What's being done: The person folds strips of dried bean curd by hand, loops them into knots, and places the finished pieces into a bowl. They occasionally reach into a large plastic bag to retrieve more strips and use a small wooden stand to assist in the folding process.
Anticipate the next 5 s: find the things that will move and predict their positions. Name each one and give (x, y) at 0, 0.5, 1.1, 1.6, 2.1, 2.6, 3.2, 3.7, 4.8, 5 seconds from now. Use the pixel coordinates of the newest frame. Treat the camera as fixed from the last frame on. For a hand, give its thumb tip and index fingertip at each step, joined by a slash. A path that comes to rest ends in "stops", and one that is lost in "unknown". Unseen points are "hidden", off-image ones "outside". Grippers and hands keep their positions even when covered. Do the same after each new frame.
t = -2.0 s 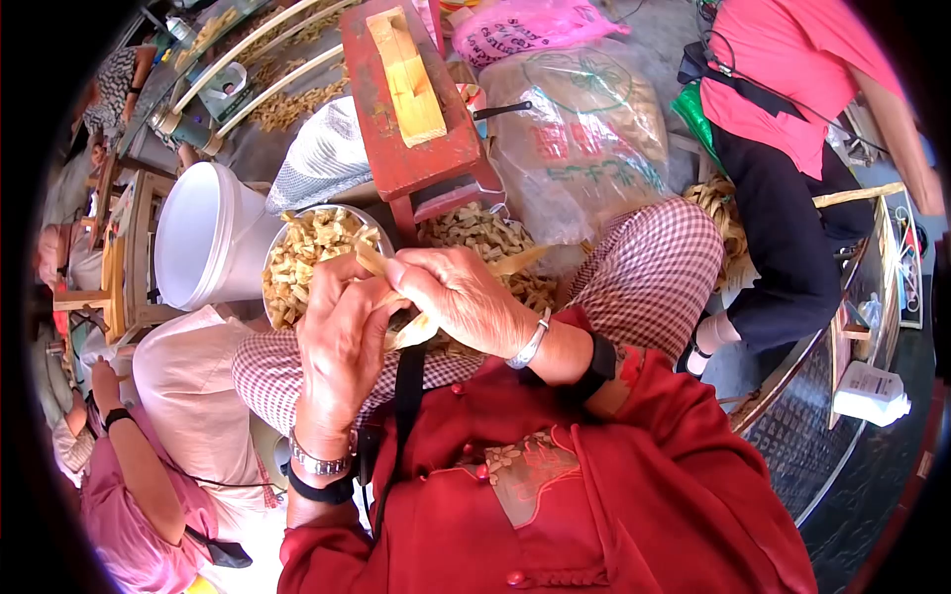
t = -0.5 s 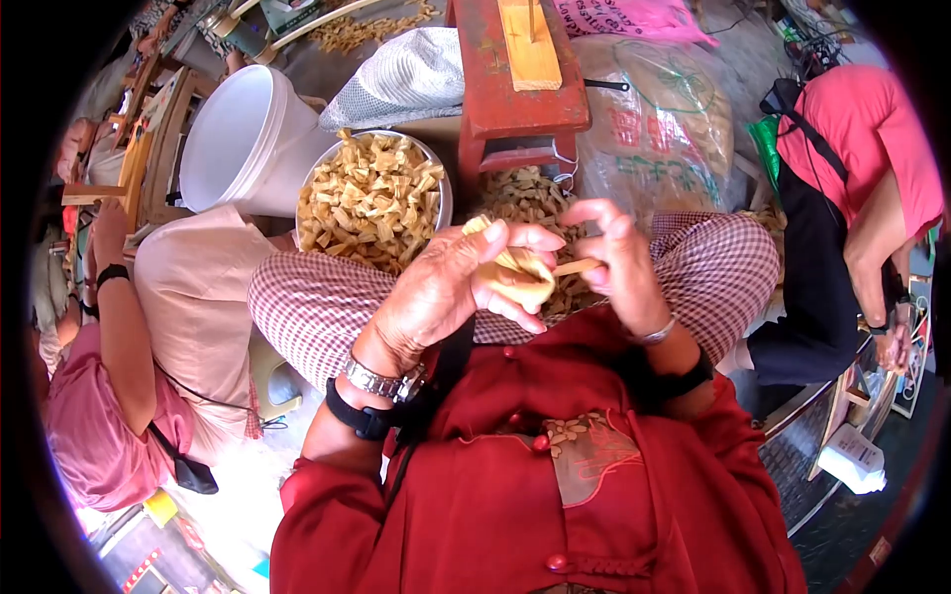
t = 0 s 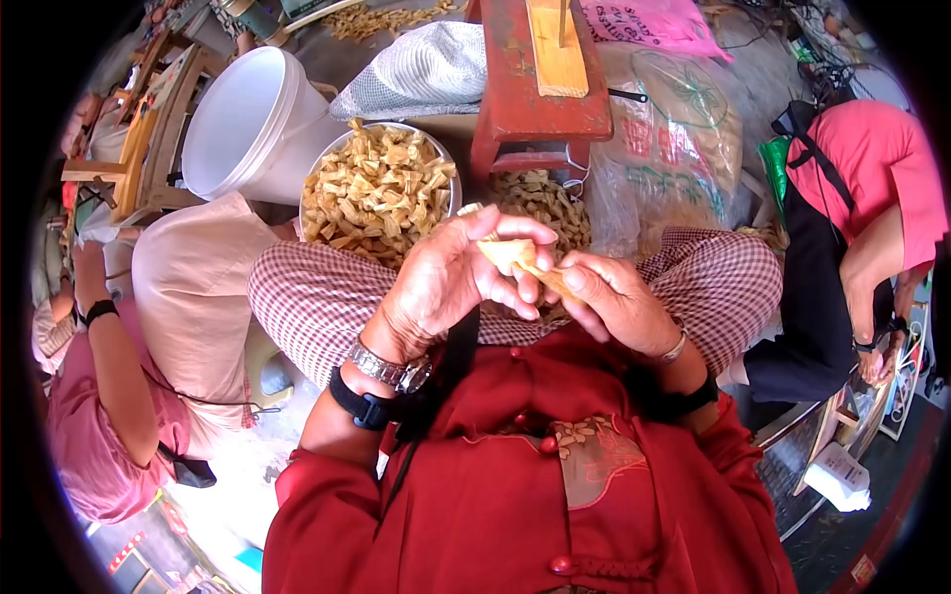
long dried bean curd strip: (532, 267) (525, 246) (521, 179) (590, 8) (578, 86) (597, 26) (581, 43) (503, 165) (481, 310) (470, 325)
left hand: (485, 198)/(548, 236) (492, 189)/(523, 222) (458, 121)/(458, 138) outside (535, 44)/(529, 64) (545, 4)/(544, 19) (530, 15)/(518, 28) (527, 206)/(524, 230) (480, 299)/(477, 289) (474, 286)/(459, 271)
right hand: (572, 267)/(561, 290) (578, 263)/(578, 292) (576, 211)/(585, 231) (626, 14)/(633, 42) (609, 103)/(615, 128) (638, 40)/(639, 54) (611, 53)/(617, 70) (538, 196)/(534, 209) (488, 270)/(482, 287) (482, 284)/(482, 290)

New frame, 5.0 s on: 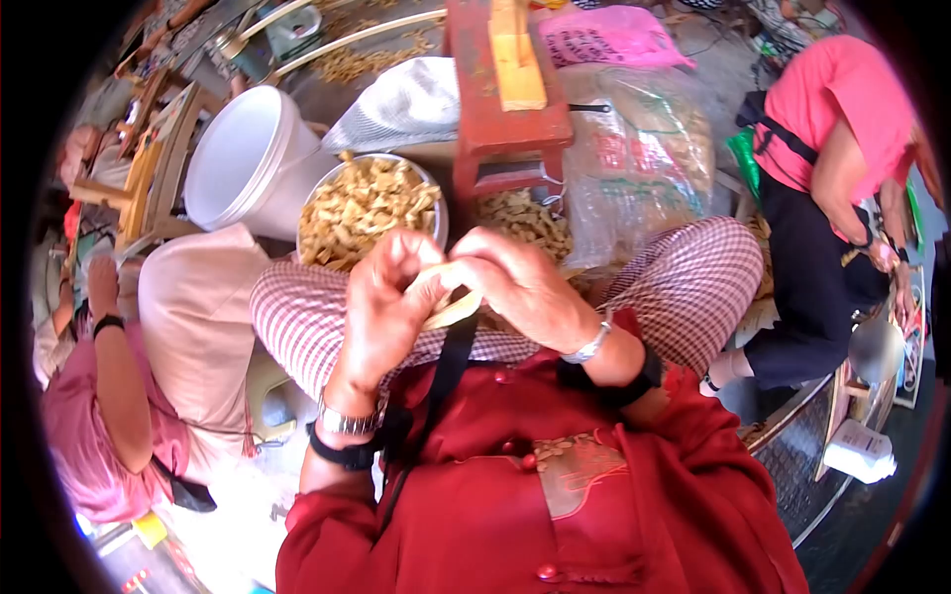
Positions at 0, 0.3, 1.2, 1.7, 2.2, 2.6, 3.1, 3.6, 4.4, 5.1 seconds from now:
long dried bean curd strip: (452, 307) (468, 290) (519, 279) (490, 282) (481, 258) (479, 242) (539, 55) (573, 72) (522, 211) (493, 280)
left hand: (453, 270)/(438, 258) (466, 290)/(478, 238) (425, 239)/(485, 265) (451, 243)/(477, 271) (385, 226)/(386, 224) (437, 210)/(433, 202) (492, 35)/(492, 38) (491, 55)/(480, 72) (475, 212)/(480, 232) (484, 275)/(474, 265)
right hand: (459, 265)/(461, 276) (490, 258)/(489, 267) (582, 237)/(577, 262) (528, 285)/(540, 280) (565, 277)/(573, 287) (517, 258)/(519, 291) (586, 63)/(596, 86) (587, 85)/(583, 97) (518, 226)/(502, 227) (505, 243)/(499, 267)

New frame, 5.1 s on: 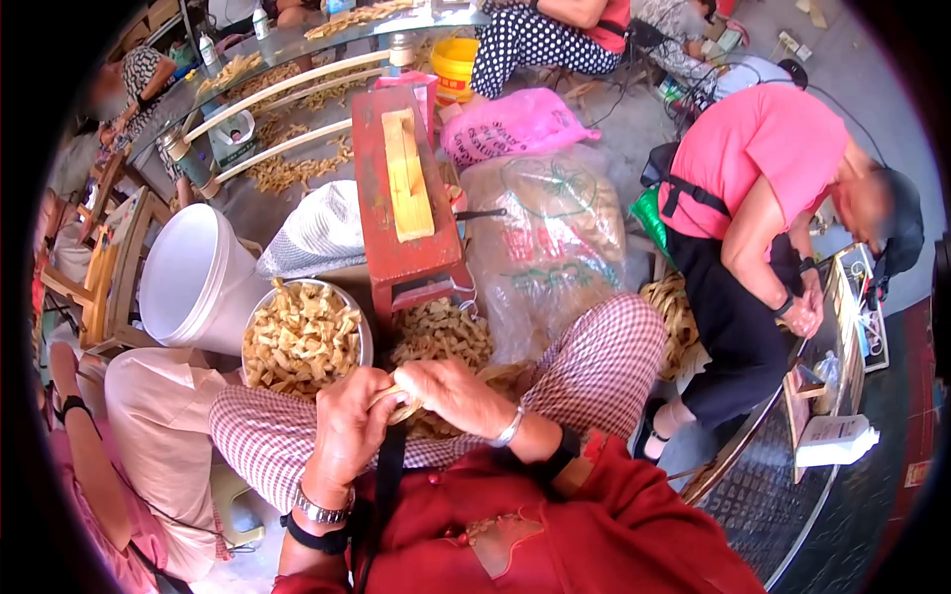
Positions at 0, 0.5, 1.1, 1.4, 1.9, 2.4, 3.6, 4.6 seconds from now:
long dried bean curd strip: (401, 402) (410, 429) (378, 417) (393, 402) (391, 415) (403, 396) (381, 299) (449, 198)
left hand: (394, 398)/(383, 392) (403, 415)/(386, 409) (374, 422)/(378, 380) (385, 413)/(383, 377) (335, 388)/(387, 403) (303, 365)/(347, 382) (340, 287)/(342, 294) (355, 214)/(356, 228)
right hand: (403, 373)/(407, 389) (405, 395)/(419, 432) (389, 395)/(390, 395) (405, 389)/(401, 395) (425, 383)/(424, 378) (461, 380)/(477, 386) (412, 303)/(433, 317) (455, 213)/(462, 220)

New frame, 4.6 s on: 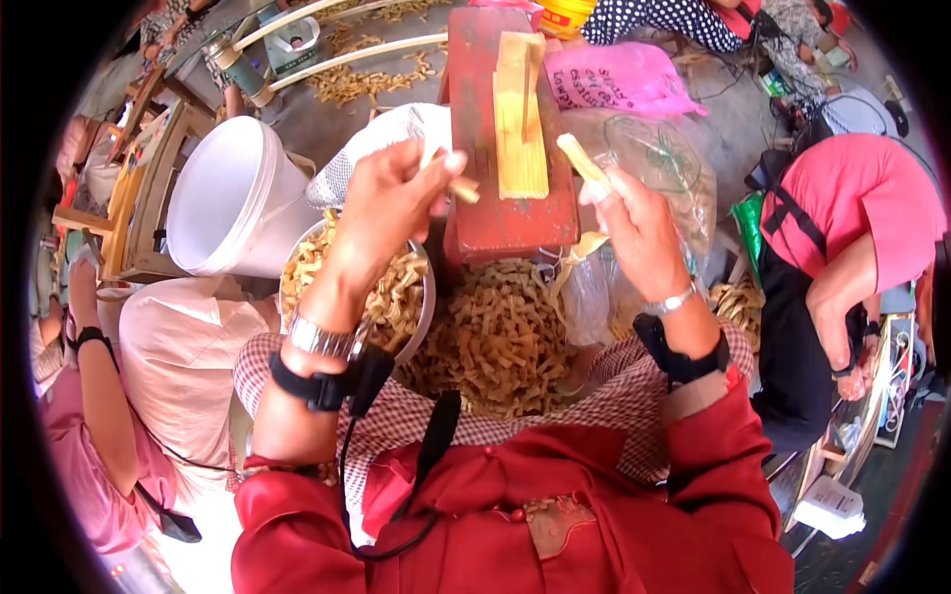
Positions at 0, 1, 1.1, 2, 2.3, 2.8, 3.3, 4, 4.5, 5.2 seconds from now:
long dried bean curd strip: (585, 168) (494, 411) (480, 420) (508, 446) (496, 446) (514, 394) (483, 390) (568, 107) (554, 212) (473, 359)
left hand: (457, 162)/(452, 179) (482, 423)/(485, 422) (466, 435)/(471, 425) (522, 452)/(533, 400) (483, 414)/(539, 422) (442, 364)/(493, 361) (484, 371)/(483, 368) (506, 78)/(507, 89) (501, 225)/(486, 231) (432, 342)/(448, 342)
right hand: (591, 191)/(593, 198) (505, 394)/(490, 398) (494, 404)/(486, 415) (526, 419)/(505, 403) (546, 404)/(525, 380) (553, 394)/(553, 393) (500, 404)/(500, 410) (611, 114)/(612, 129) (576, 229)/(569, 237) (515, 416)/(512, 409)

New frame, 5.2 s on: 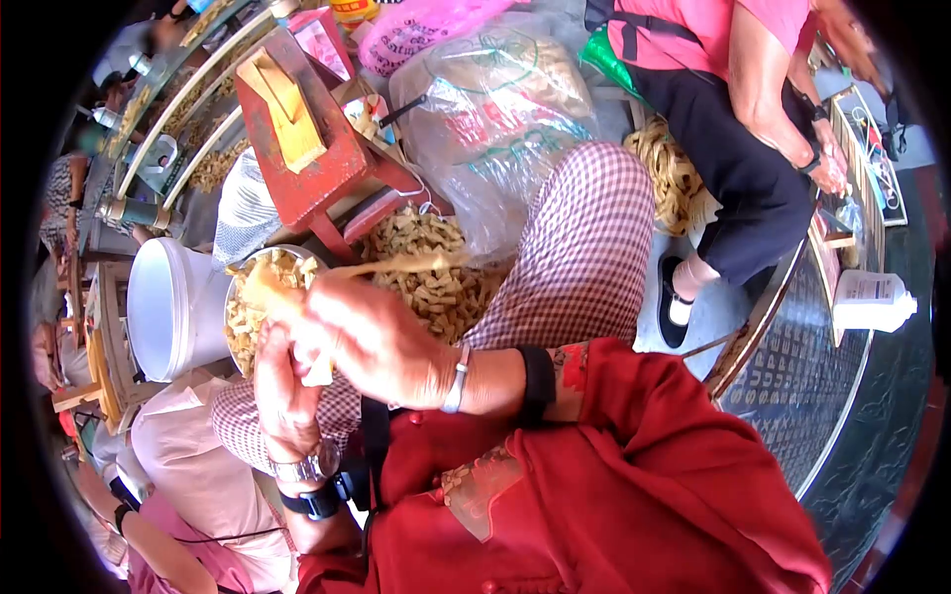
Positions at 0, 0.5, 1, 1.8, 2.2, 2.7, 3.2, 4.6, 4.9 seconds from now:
long dried bean curd strip: (291, 304) (327, 340) (315, 357) (330, 361) (348, 358) (372, 339) (344, 327) (271, 78) (343, 93)
left hand: (279, 312)/(298, 307) (323, 338)/(312, 333) (294, 336)/(292, 319) (297, 349)/(335, 317) (290, 346)/(344, 340) (269, 347)/(321, 343) (298, 321)/(328, 308) (232, 98)/(236, 107) (248, 126)/(254, 144)
right hand: (305, 327)/(315, 325) (326, 317)/(341, 321) (323, 341)/(329, 329) (330, 323)/(324, 296) (380, 292)/(379, 292) (414, 295)/(424, 298) (373, 319)/(375, 328) (302, 57)/(319, 61) (356, 102)/(360, 110)

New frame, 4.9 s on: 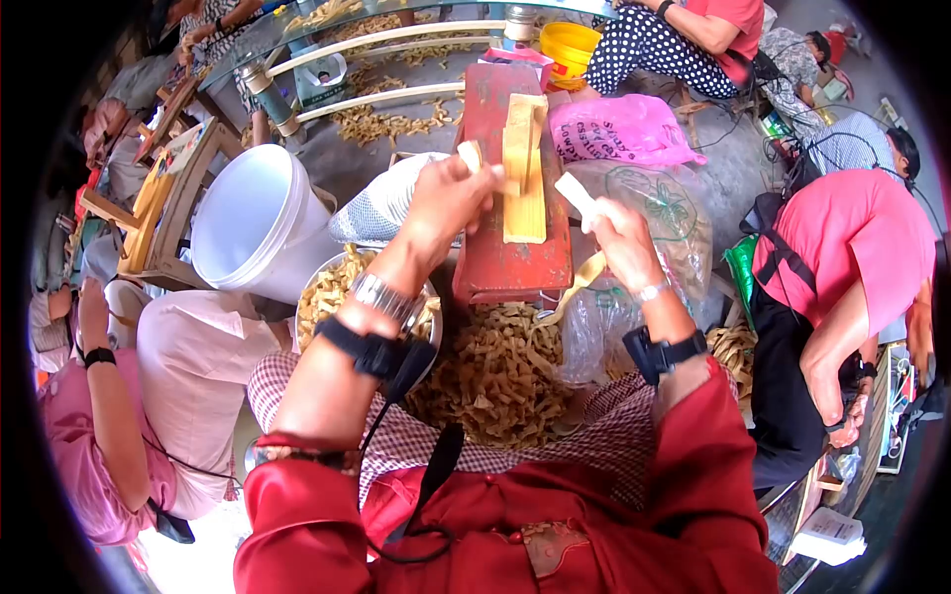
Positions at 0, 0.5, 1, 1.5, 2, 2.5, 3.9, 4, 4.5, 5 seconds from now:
long dried bean curd strip: (580, 200) (471, 379) (498, 414) (484, 432) (501, 447) (508, 445) (486, 403) (488, 392) (550, 171) (558, 234)
left hand: (499, 169)/(491, 189) (499, 389)/(505, 396) (478, 391)/(485, 387) (465, 434)/(467, 430) (502, 447)/(517, 410) (514, 438)/(527, 406) (456, 371)/(456, 373) (445, 356)/(444, 363) (510, 149)/(507, 162) (517, 226)/(504, 252)
right hand: (587, 219)/(583, 225) (489, 410)/(488, 412) (521, 415)/(497, 405) (498, 408)/(480, 421) (527, 421)/(509, 426) (529, 410)/(520, 397) (515, 411)/(520, 427) (526, 404)/(535, 417) (589, 177)/(599, 182) (587, 251)/(587, 250)

